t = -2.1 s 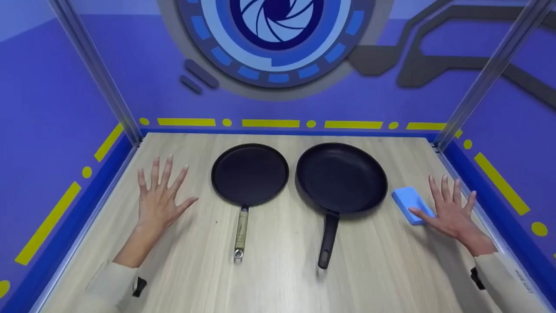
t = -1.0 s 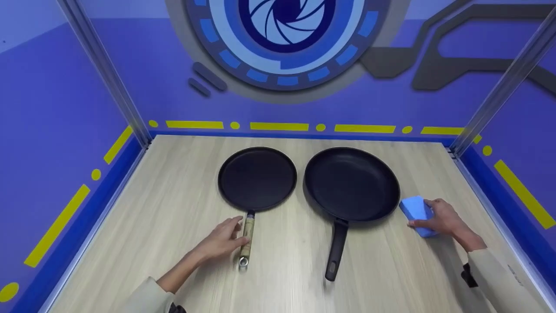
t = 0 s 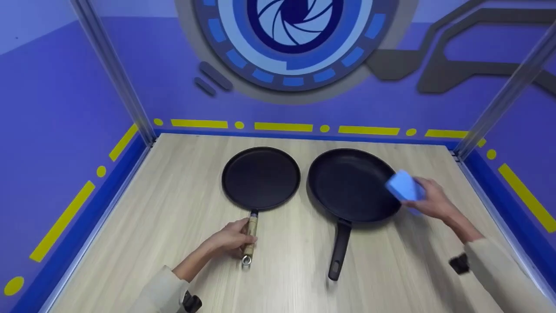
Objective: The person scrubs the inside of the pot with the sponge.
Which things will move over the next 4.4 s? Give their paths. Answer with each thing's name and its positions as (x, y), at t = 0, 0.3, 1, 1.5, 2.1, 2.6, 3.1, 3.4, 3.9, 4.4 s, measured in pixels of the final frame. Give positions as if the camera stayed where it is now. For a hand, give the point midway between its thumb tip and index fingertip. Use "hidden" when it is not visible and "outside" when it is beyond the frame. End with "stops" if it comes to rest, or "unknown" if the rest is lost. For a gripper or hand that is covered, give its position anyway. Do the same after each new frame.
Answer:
blue sponge: (378, 190) (345, 169) (257, 184) (251, 195) (250, 194) (244, 191) (239, 178) (244, 167) (277, 160) (276, 173)

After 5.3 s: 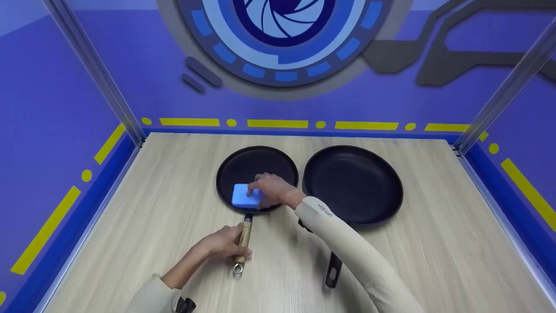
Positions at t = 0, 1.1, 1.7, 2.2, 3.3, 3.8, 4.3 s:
blue sponge: (248, 196) (260, 154) (244, 162) (235, 186) (247, 162) (248, 168) (246, 196)
left hand: (252, 248) (251, 247) (251, 239) stops
right hand: (254, 204) (260, 163) (248, 170) (242, 196) (253, 169) (254, 177) (254, 206)

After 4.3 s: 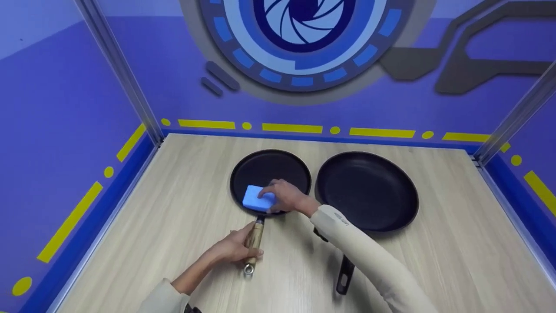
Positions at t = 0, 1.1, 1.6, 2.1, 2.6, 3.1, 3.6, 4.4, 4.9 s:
blue sponge: (259, 198) (263, 198) (264, 195) (264, 192) (274, 162) (275, 162) (273, 198) (280, 168) (282, 178)
right hand: (266, 208) (271, 204) (273, 201) (273, 201) (279, 172) (279, 172) (275, 203) (286, 175) (284, 184)

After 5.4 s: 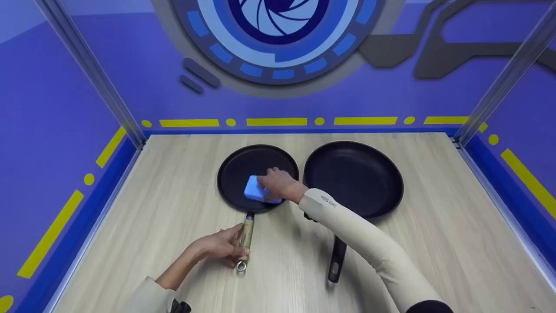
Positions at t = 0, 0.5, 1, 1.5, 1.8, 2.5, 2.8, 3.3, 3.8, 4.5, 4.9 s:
blue sponge: (261, 189) (265, 188) (273, 169) (272, 163) (271, 181) (267, 186) (276, 174) (275, 177) (259, 191) (260, 197) (289, 183)
right hand: (266, 196) (273, 195) (282, 176) (278, 170) (274, 185) (273, 193) (281, 180) (280, 183) (258, 194) (266, 203) (296, 188)

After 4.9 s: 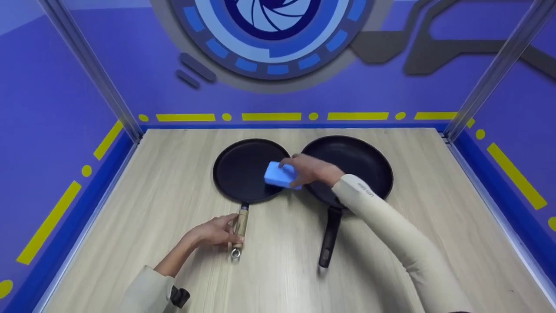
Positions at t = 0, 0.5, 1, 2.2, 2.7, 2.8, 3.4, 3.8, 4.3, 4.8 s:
blue sponge: (282, 175) (329, 168) (330, 175) (329, 150) (360, 157) (368, 168) (371, 202) (337, 196) (323, 173) (329, 158)
left hand: (245, 229) (262, 219) (322, 226) (339, 239) (335, 239) (334, 240) (329, 236) stops
right hand: (289, 180) (337, 171) (338, 175) (336, 151) (367, 167) (371, 175) (374, 204) (339, 200) (325, 178) (331, 163)

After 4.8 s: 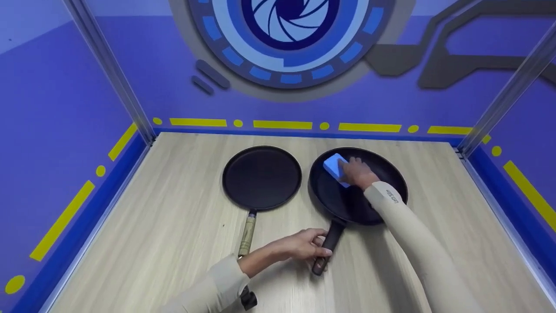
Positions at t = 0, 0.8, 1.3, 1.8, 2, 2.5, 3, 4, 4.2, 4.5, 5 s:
blue sponge: (339, 169) (336, 196) (336, 193) (335, 174) (335, 174) (333, 192) (328, 173) (370, 216) (393, 209) (400, 191) (377, 167)
right hand: (341, 173) (338, 201) (340, 196) (340, 179) (339, 181) (336, 198) (330, 176) (370, 219) (391, 213) (402, 194) (381, 171)

